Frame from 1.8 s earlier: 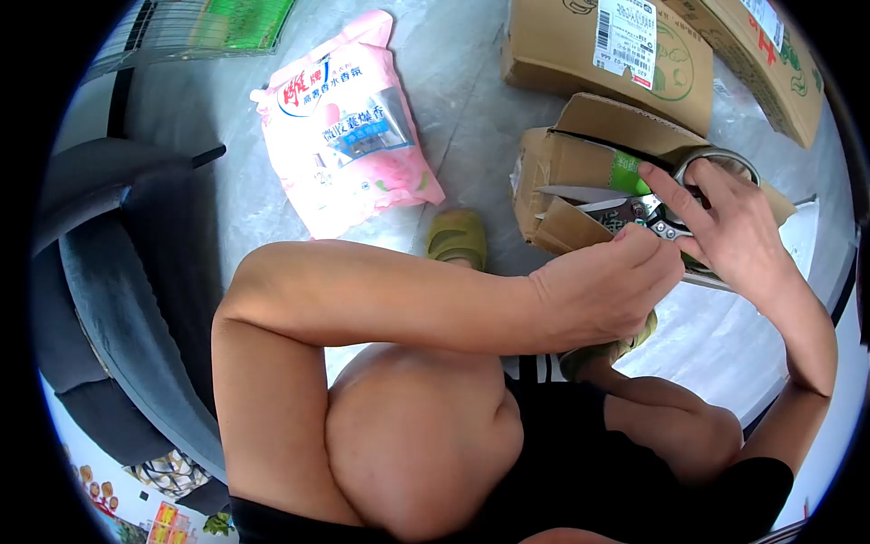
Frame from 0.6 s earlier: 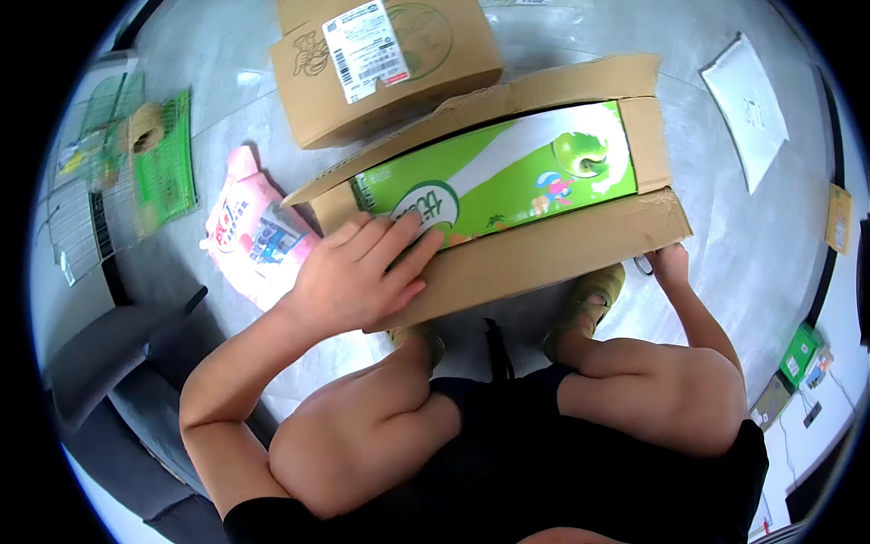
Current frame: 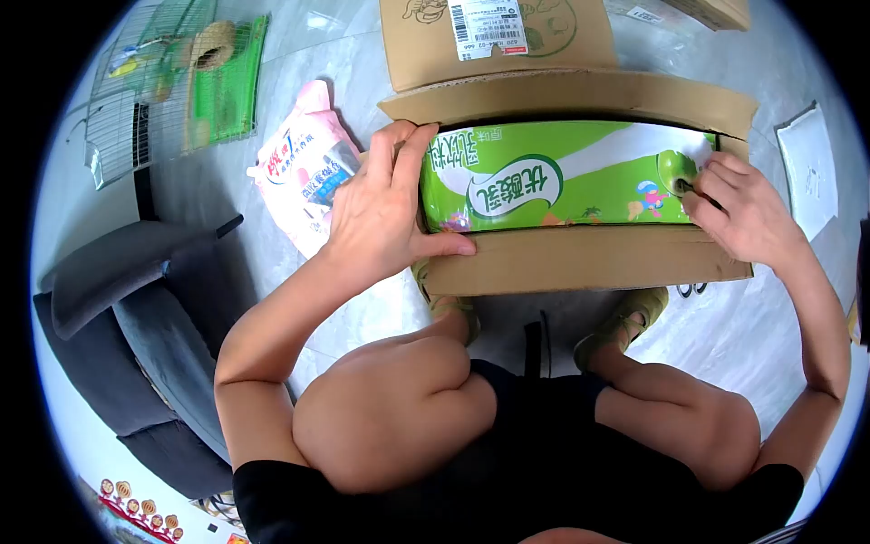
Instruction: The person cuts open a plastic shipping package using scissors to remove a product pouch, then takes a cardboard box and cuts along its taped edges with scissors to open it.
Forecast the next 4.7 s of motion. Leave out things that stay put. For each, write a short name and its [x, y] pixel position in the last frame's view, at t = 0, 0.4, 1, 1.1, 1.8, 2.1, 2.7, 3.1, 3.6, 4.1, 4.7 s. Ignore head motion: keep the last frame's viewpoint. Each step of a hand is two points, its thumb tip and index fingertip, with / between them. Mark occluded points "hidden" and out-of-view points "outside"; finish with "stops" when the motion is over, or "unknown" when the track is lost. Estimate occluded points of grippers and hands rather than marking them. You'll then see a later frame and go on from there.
plain brown shipping box: [571, 197] [594, 186] [594, 186] [620, 181] [629, 182] [602, 182] [625, 183] [638, 183] [742, 219] [809, 254] [802, 240]
green yogurt drink carton: [568, 174] [600, 171] [613, 176] [632, 173] [644, 175] [625, 166] [641, 164] [696, 164] [746, 173] [769, 178] [711, 114]
left hand: [455, 245]/[426, 128] [456, 247]/[440, 121] [479, 224]/[493, 114] [495, 227]/[516, 118] [544, 219]/[621, 120] [585, 213]/[651, 110] [599, 234]/[676, 127] [706, 288]/[757, 131] [773, 257]/[765, 137] [810, 171]/[793, 127] [735, 85]/[710, 79]
right hand: [705, 219]/[699, 199] [733, 191]/[738, 144] unknown

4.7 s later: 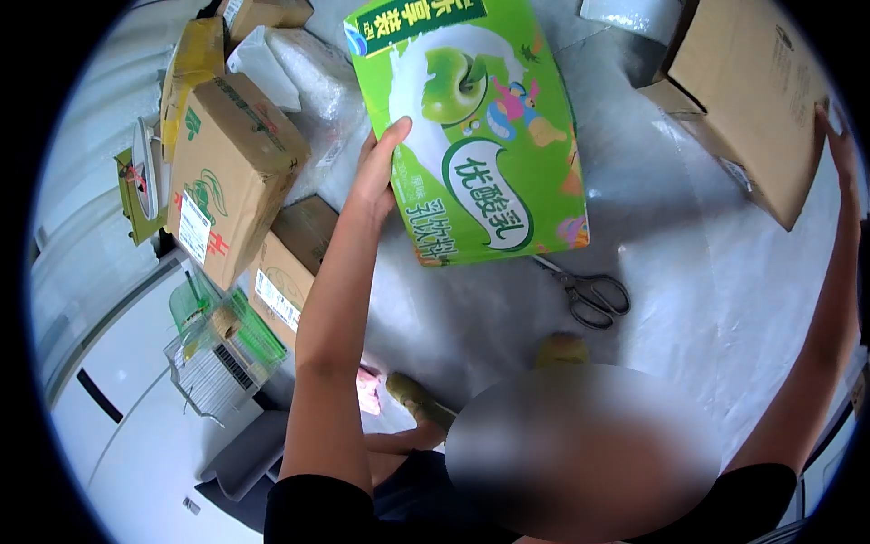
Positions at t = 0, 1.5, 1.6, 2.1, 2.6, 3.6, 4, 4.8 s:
plain brown shipping box: [745, 102] [765, 301] stops
green yogurt drink carton: [469, 129] [460, 126] [459, 129] [462, 134] [466, 131] [469, 124] [405, 317] [265, 358]
left hand: [404, 115]/[415, 116] [442, 265]/[427, 244] [446, 263]/[426, 240] [451, 264]/[434, 245] [464, 269]/[430, 239] [460, 266]/[430, 234] [374, 385]/[300, 350] [268, 385]/[210, 342]

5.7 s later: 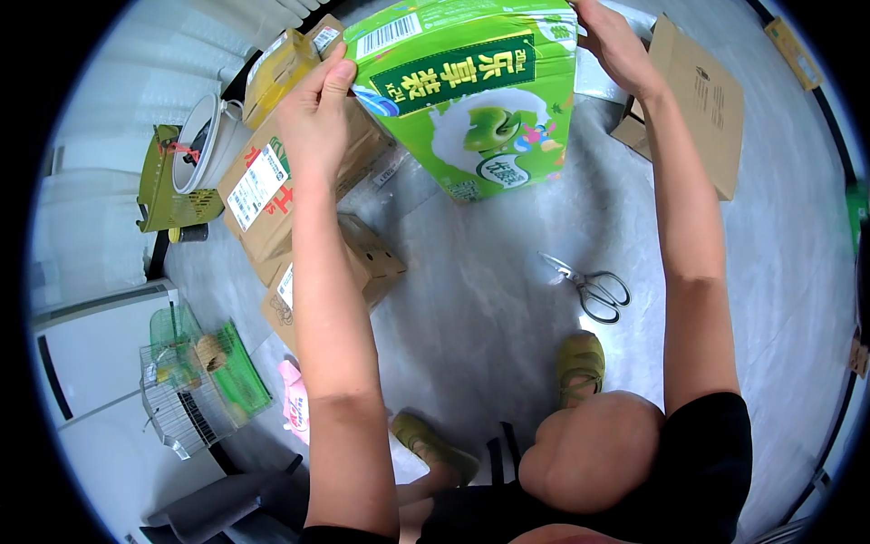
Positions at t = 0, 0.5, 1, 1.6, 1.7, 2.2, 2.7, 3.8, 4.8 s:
green yogurt drink carton: [469, 95] [474, 109] [478, 120] [470, 106] [474, 109] [502, 158] [514, 204] [522, 245] [514, 252]
left hand: [347, 58]/[340, 46] [340, 45]/[337, 41] [337, 37]/[350, 46] [333, 75]/[347, 68] [340, 85]/[349, 79] [386, 159]/[379, 112] [394, 210]/[390, 154] [420, 276]/[406, 210] [393, 272]/[390, 202]
right hand: outside outside outside [579, 38]/[563, 4] [603, 72]/[584, 23] [663, 186]/[649, 102] [672, 232]/[659, 136] [666, 288]/[653, 169] [641, 311]/[652, 192]

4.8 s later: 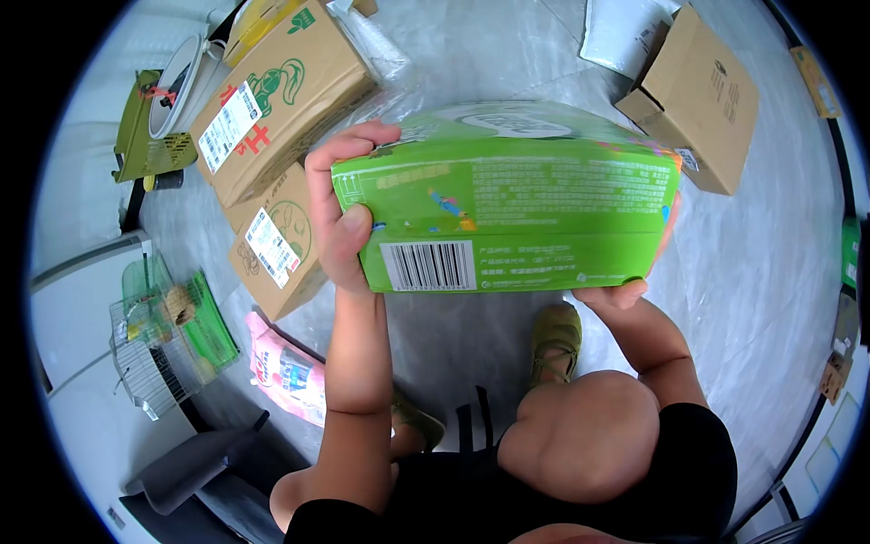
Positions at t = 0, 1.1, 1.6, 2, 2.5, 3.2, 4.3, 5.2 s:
green yogurt drink carton: [506, 204] [517, 178] [481, 65] [481, 62] [500, 71] [491, 83] [596, 156] [622, 159]
left hand: [359, 216]/[365, 137] [354, 175]/[353, 102] [326, 9]/outside [344, 8]/outside [466, 82]/outside [442, 149]/outside [489, 159]/[476, 121] [544, 106]/[523, 76]
right hand: [641, 292]/[668, 164] [677, 259]/[664, 116] [632, 53]/[599, 15] [588, 75]/[590, 41] [585, 77]/[573, 66] [575, 133]/[602, 124] [596, 144]/[628, 150] [670, 155]/[669, 177]

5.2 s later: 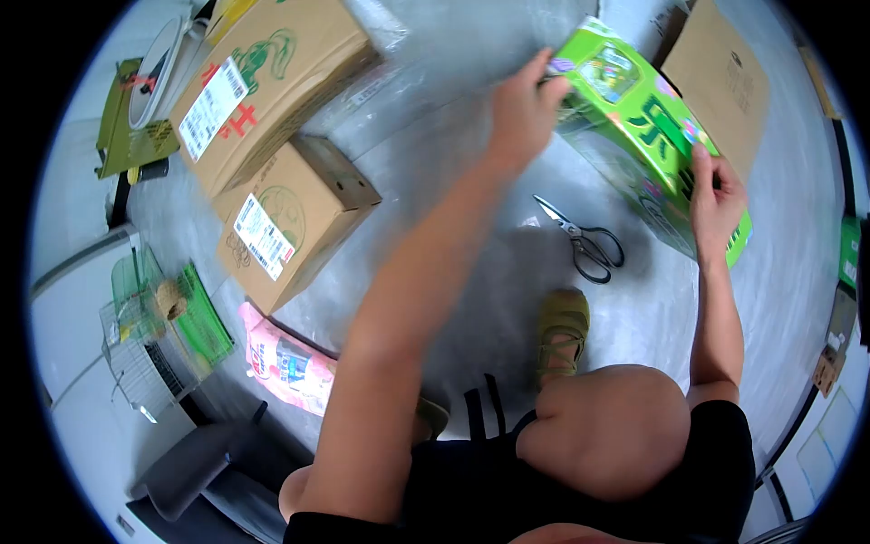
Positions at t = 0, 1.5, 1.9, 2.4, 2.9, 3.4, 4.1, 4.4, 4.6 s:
metal scissors with gray handles: [580, 238] [586, 235] [518, 203] [372, 196] [444, 254] [412, 241] [440, 256] [455, 242] [492, 248]
green yogurt drink carton: [646, 147] [628, 177] stops
small cardboard box with green circle logo: [292, 222] [286, 232] [281, 272] [293, 296] [341, 264] [332, 270] [327, 274] [323, 279] [317, 282]
left hand: [567, 85]/[543, 52] [262, 281]/[230, 247] [294, 343]/[275, 313] [350, 410]/[350, 350] [257, 244]/[264, 232] [264, 245]/[250, 234] [288, 320]/[271, 305] [285, 323]/[267, 304] [305, 328]/[265, 285]
right hand: [697, 148]/[694, 169] [593, 253]/[591, 218] [521, 226]/[515, 189] [362, 219]/[361, 174] [416, 244]/[442, 244] [380, 218]/[417, 227] [414, 265]/[439, 231] [437, 272]/[456, 222] [499, 277]/[490, 223]

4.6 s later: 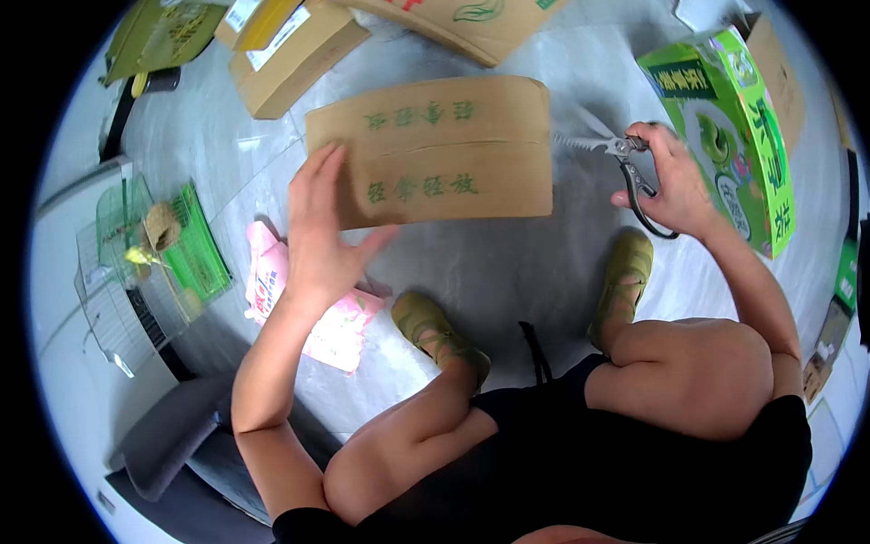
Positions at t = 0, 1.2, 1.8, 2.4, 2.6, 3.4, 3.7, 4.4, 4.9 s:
metal scissors with gray handles: [628, 156] [628, 168] [631, 169] [632, 161] [633, 160] [605, 174] [586, 162] [585, 165] [496, 73]
small cardboard box with green circle logo: [432, 150] [469, 132] [451, 136] [439, 145] [439, 146] [431, 162] [423, 163] [411, 167] [414, 170]
left hand: [383, 222]/[345, 148] [528, 221]/[567, 208] [527, 200]/[550, 191] [537, 204]/[546, 198] [535, 203]/[543, 197] [523, 220]/[525, 208] [522, 217]/[527, 202] [531, 224]/[532, 201] [516, 233]/[519, 230]
right hand: [622, 190]/[632, 130] [630, 203]/[637, 141] [634, 203]/[644, 142] [642, 196]/[645, 132] [644, 191]/[645, 138] [627, 201]/[596, 183] [614, 146]/[578, 186] [616, 191]/[607, 177] [505, 131]/[493, 52]

